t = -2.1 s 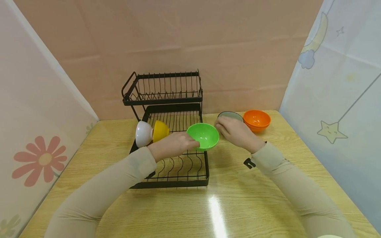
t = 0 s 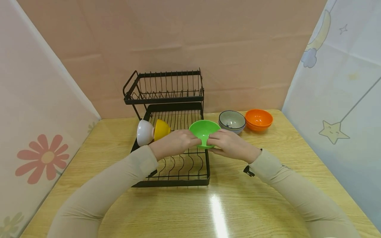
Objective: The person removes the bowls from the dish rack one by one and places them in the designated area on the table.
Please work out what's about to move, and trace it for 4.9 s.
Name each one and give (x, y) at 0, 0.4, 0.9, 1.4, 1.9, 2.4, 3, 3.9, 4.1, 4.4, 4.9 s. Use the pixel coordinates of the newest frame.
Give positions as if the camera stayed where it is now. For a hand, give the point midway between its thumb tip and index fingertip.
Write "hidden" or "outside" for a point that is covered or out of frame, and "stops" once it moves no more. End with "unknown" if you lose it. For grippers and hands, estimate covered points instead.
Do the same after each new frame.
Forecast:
green bowl: (205, 134) (207, 133) (208, 135) (208, 135) (209, 134) (214, 130) (222, 135) (223, 147) stops
left hand: (200, 146) (202, 144) (195, 130) (188, 143) (190, 161) stops
right hand: (211, 150) (212, 150) (215, 150) (215, 151) (216, 150) (221, 147) (229, 148) (230, 157) (230, 158) (230, 160) (232, 162)

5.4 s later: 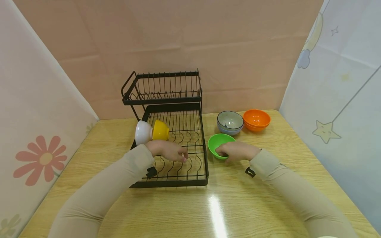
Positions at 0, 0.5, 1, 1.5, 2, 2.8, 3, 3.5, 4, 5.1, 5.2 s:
yellow bowl: (160, 132) (160, 132) (160, 132) (160, 132) (160, 132) (160, 133) (160, 133) (159, 133) (159, 132) (195, 126) (196, 128)
left hand: (190, 162) (189, 162) (188, 162) (188, 162) (186, 146) (158, 121) (162, 126) (161, 128) (157, 124) (195, 140) (195, 142)
right hand: (230, 162) (224, 157) (238, 130) (243, 140) stops

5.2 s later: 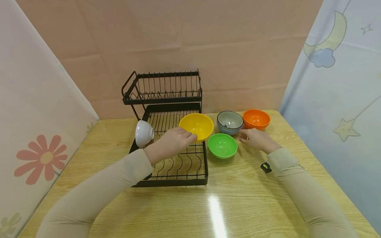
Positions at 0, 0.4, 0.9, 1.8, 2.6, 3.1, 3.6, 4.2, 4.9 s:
yellow bowl: (196, 128) (195, 133) (197, 133) (200, 133) (200, 133) (201, 134) (204, 136) (205, 135) (215, 127)
left hand: (195, 142) (194, 147) (196, 146) (199, 148) (199, 147) (199, 147) (192, 127) (179, 159) (179, 159)
right hand: (244, 141) (244, 138) (215, 130) (206, 147) (210, 149) (212, 149) (213, 150) (214, 149) (225, 141)

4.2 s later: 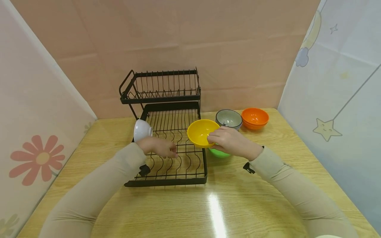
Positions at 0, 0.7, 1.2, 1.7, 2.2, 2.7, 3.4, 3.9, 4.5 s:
yellow bowl: (204, 134) (213, 126) (221, 137) (221, 143) stops
right hand: (213, 148) (224, 140) (231, 147) (230, 153) (231, 154) (230, 153) (230, 157) (229, 158) (234, 128)

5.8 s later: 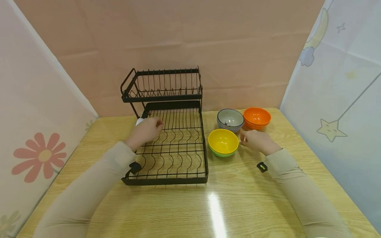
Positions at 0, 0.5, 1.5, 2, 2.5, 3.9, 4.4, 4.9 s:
white bowl: (140, 123) (145, 131) (145, 130) (145, 131) (161, 127) (199, 134) stops
left hand: (165, 127) (137, 121) (142, 126) (141, 127) (162, 125) (197, 148) stops
right hand: (245, 143) (244, 143) (246, 143) (246, 143) (245, 143) (246, 143) (242, 125) (210, 140)

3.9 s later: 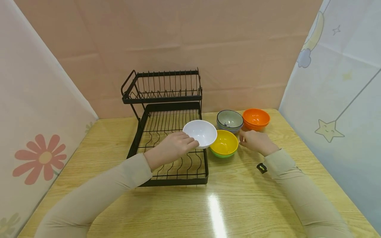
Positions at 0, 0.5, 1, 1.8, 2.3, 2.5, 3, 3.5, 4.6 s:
white bowl: (199, 134) (200, 134) (201, 133) (202, 134) (203, 134) (203, 134) (205, 134) (206, 133) (245, 116)
left hand: (197, 148) (197, 148) (198, 148) (199, 148) (200, 148) (200, 147) (200, 142) (184, 136) (179, 156)
right hand: (245, 144) (241, 126) (210, 141) (209, 151) (213, 150) (214, 150) (215, 149) (217, 149) (252, 131)

